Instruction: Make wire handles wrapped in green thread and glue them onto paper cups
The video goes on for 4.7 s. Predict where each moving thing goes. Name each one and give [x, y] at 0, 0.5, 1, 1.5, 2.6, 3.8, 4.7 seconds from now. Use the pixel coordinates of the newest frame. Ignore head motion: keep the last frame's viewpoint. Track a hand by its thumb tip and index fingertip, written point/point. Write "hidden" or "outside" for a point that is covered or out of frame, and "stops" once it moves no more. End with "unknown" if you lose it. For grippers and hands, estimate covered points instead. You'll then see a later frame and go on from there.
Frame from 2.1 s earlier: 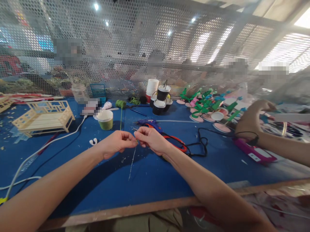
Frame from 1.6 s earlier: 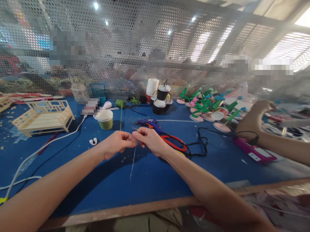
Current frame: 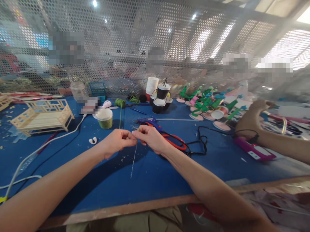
right hand: [132, 132]/[140, 136] [138, 124]/[136, 132] [133, 129]/[139, 134] [135, 127]/[140, 133] [130, 133]/[137, 138] stops

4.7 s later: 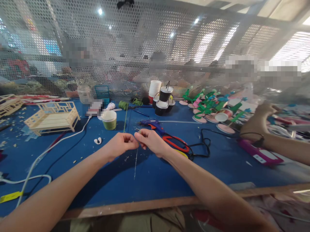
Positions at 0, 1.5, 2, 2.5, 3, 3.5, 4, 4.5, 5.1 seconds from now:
thin wire wrapped in green thread: [137, 153] [137, 157] [137, 158] [138, 160] [138, 162] [137, 159] [137, 152] stops
pair of white earbuds: [98, 140] [98, 140] [98, 140] [98, 149] [84, 142] [90, 138] stops
pair of white earbuds: hidden hidden hidden [93, 147] [81, 140] [85, 136] stops
left hand: [141, 144]/[136, 147] [138, 151]/[136, 152] [139, 154]/[137, 154] unknown

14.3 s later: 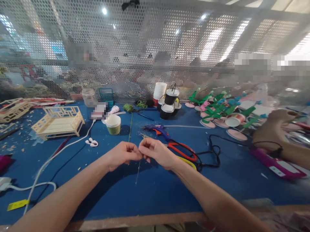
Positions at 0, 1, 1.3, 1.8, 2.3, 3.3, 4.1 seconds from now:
thin wire wrapped in green thread: [140, 161] [136, 157] [135, 157] [135, 157] [136, 158] [135, 147] [135, 149]
left hand: [143, 157]/[138, 157] [141, 153]/[135, 156] [140, 153]/[134, 155] [140, 153]/[133, 155] [141, 153]/[134, 155] [141, 140]/[134, 145] [139, 143]/[134, 149]
right hand: [138, 148]/[141, 151] [136, 146]/[141, 150] [136, 146]/[143, 151] [135, 145]/[144, 151] [136, 141]/[140, 149] [135, 132]/[138, 140] [133, 136]/[139, 142]

